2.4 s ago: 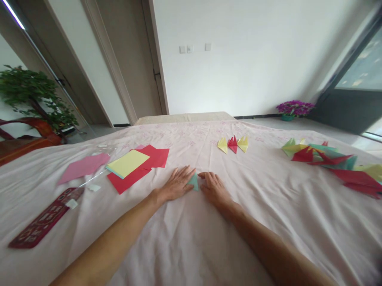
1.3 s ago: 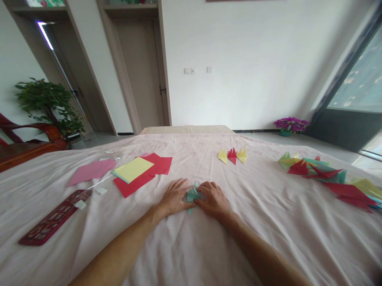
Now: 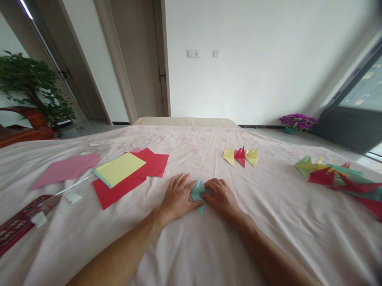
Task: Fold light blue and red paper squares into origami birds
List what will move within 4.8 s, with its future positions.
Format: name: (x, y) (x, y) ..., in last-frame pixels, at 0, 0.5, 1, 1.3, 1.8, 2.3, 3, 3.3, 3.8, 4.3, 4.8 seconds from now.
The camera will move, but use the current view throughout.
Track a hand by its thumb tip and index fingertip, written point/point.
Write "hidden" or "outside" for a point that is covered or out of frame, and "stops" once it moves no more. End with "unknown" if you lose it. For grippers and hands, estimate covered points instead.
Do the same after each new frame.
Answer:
left hand: (202, 203)/(199, 181) (192, 191)/(195, 188) (198, 192)/(199, 191) (200, 191)/(199, 193) (199, 192)/(199, 190) (196, 192)/(194, 188) (196, 188)/(198, 189) (196, 186)/(199, 187) (195, 187)/(200, 186) (197, 187)/(201, 187) (201, 181)/(197, 187)
right hand: (203, 194)/(202, 191) (203, 193)/(204, 193) (201, 195)/(202, 197) (200, 195)/(200, 197) (204, 190)/(202, 190) (200, 188)/(201, 191) (202, 187)/(202, 188) (201, 186)/(202, 188) (203, 185)/(202, 186) (202, 185)/(203, 187) (201, 187)/(202, 190)

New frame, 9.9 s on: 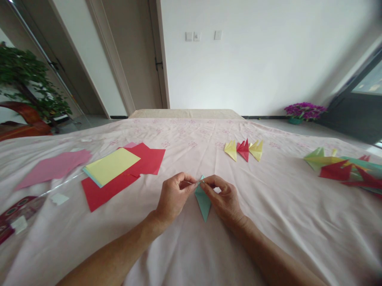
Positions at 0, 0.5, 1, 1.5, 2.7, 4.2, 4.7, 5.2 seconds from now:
left hand: (198, 183)/(196, 183) (197, 183)/(197, 183) (196, 183)/(197, 183) (196, 185)/(197, 185) (199, 186)/(194, 175) (211, 209)/(203, 177) (202, 189)/(200, 185) (204, 188)/(203, 191)
right hand: (202, 183)/(201, 187) (203, 183)/(201, 187) (202, 183)/(201, 187) (202, 184)/(200, 187) (204, 183)/(202, 178) (209, 202)/(203, 179) (211, 190)/(209, 183) (206, 185)/(206, 186)

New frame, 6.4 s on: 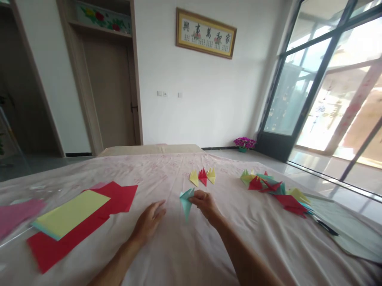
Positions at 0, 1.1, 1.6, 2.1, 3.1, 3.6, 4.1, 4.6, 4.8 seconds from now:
light blue origami bird: (187, 203) (222, 178) (219, 177) stops
red paper square: (118, 197) (118, 197) (118, 197) (118, 197) (118, 197) (118, 197) (118, 197) (118, 197) (110, 193)
left hand: (164, 208)/(165, 201) (164, 217)/(168, 212) (164, 217)/(168, 212) (164, 217)/(168, 212) (168, 215)/(173, 206) (171, 222)/(173, 206) (150, 219)/(153, 203) (137, 210)/(139, 200) (126, 208)/(128, 197)
right hand: (190, 198)/(188, 201) (223, 176)/(224, 174) (222, 174)/(222, 173) (222, 174)/(223, 172) (186, 197)/(187, 192) (179, 206)/(181, 198) (180, 205)/(181, 198) (181, 202)/(180, 196) (182, 202)/(181, 196)

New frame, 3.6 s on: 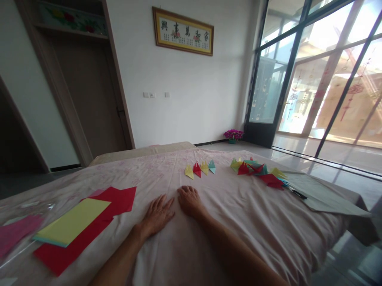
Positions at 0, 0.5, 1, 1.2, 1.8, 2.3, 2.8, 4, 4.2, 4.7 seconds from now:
red paper square: (118, 199) (118, 199) (118, 199) (110, 198) (116, 197) (116, 197) (119, 195) (121, 196) (123, 197) (161, 206)
left hand: (173, 213)/(172, 199) (153, 214)/(153, 200) (139, 208)/(140, 199) (128, 207)/(129, 197) (123, 208)/(124, 207) (116, 208)/(118, 208) (123, 204)/(123, 206) (128, 207)/(123, 202) (124, 209)/(125, 206) (156, 217)/(161, 209)

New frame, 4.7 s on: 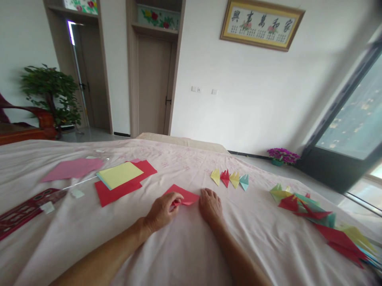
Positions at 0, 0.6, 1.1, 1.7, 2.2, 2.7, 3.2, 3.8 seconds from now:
red paper square: (181, 196) (186, 206) (190, 205) (190, 196) (188, 199) (189, 203) (188, 195) (188, 192)
left hand: (175, 205)/(181, 200) (180, 215)/(191, 212) (176, 203)/(182, 203) (176, 200)/(172, 204) (175, 201)/(171, 206) (178, 201)/(170, 205) (180, 200)/(174, 201) (176, 198)/(178, 200)
right hand: (202, 196)/(201, 190) (200, 204)/(193, 192) (205, 208)/(196, 205) (203, 202)/(201, 194) (200, 201)/(194, 198) (199, 206)/(194, 206) (202, 201)/(197, 196) (204, 201)/(199, 195)

